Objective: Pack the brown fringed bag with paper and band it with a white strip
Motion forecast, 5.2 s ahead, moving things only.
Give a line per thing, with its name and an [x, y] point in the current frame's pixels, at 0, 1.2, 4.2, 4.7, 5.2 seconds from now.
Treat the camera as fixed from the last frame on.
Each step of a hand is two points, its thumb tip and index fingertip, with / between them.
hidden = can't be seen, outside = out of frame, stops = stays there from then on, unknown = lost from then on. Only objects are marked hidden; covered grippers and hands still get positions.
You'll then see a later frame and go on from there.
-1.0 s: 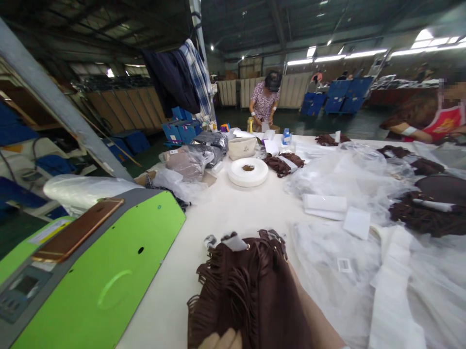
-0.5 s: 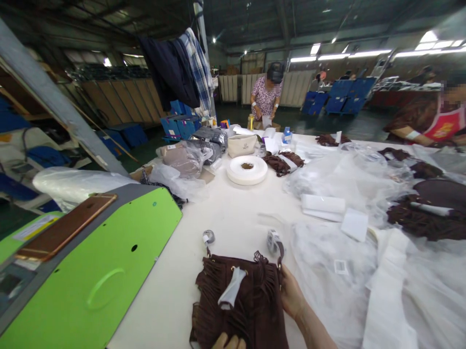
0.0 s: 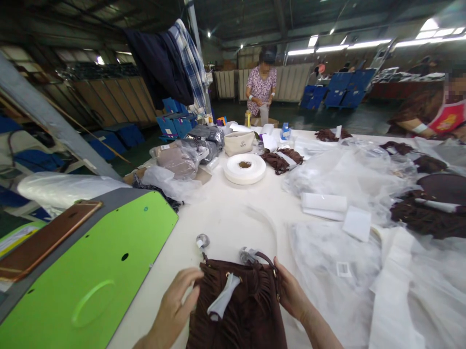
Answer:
brown fringed bag: [237, 305] [245, 322] hidden hidden outside
left hand: [199, 293]/[205, 282] [259, 341]/[256, 317] unknown
right hand: [273, 261]/[258, 269] [293, 275]/[296, 275] unknown

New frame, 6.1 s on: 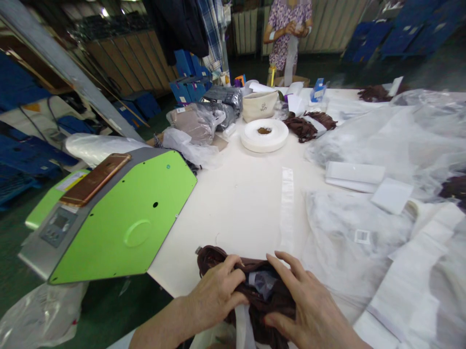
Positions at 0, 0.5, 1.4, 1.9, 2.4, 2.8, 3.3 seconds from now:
brown fringed bag: [248, 301] [249, 292] [249, 284] [244, 275] [247, 280] [248, 288] [256, 299]
left hand: [245, 298]/[243, 288] [238, 272]/[239, 262] [236, 268]/[246, 246] [219, 257]/[234, 227] [227, 257]/[231, 245] [258, 287]/[256, 266] [257, 309]/[250, 308]
right hand: [276, 317]/[268, 260] [275, 280]/[265, 253] [275, 279]/[267, 269] [274, 285]/[266, 274] unknown

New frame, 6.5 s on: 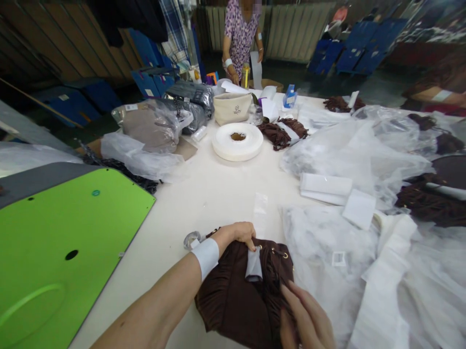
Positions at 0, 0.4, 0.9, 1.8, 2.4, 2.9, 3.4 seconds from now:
brown fringed bag: [246, 288] [249, 281] [247, 276] stops
translucent white strip: [260, 213] [260, 213] [260, 213] [259, 210] [250, 285] [250, 305] [248, 309]
left hand: [252, 253]/[253, 248] [257, 251]/[253, 238] [265, 286]/[266, 260] [266, 286]/[265, 260] [255, 288]/[263, 262] [258, 280]/[265, 266] [256, 284]/[262, 258]
right hand: [278, 307]/[272, 282] [254, 283]/[250, 267] [276, 244]/[273, 235] [262, 193]/[267, 199] [258, 318]/[252, 307] [264, 345]/[250, 337] outside/[240, 348]

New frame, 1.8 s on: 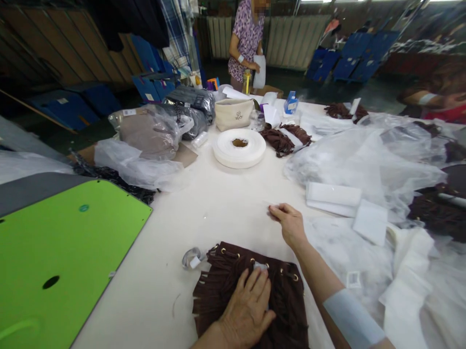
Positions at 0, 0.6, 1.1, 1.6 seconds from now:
translucent white strip: [265, 225] [258, 319] [258, 345] [256, 347]
left hand: [275, 315]/[272, 283] [261, 316]/[269, 284] [265, 308]/[272, 290] [263, 312]/[269, 280]
right hand: [268, 207]/[273, 212] outside outside outside

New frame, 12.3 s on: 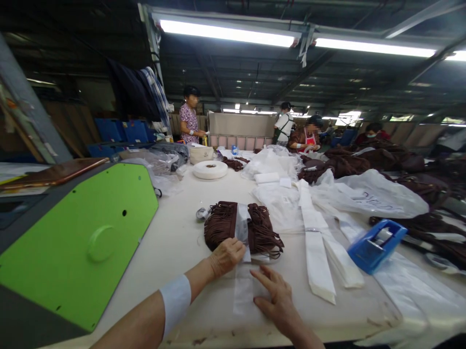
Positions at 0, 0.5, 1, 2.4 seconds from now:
translucent white strip: [243, 262] [242, 255] [243, 239] [244, 233]
left hand: [242, 252]/[243, 252] [242, 256]/[247, 248] [248, 270]/[249, 250] [243, 256]/[247, 251]
right hand: [266, 300]/[252, 274] [248, 305]/[239, 296] unknown

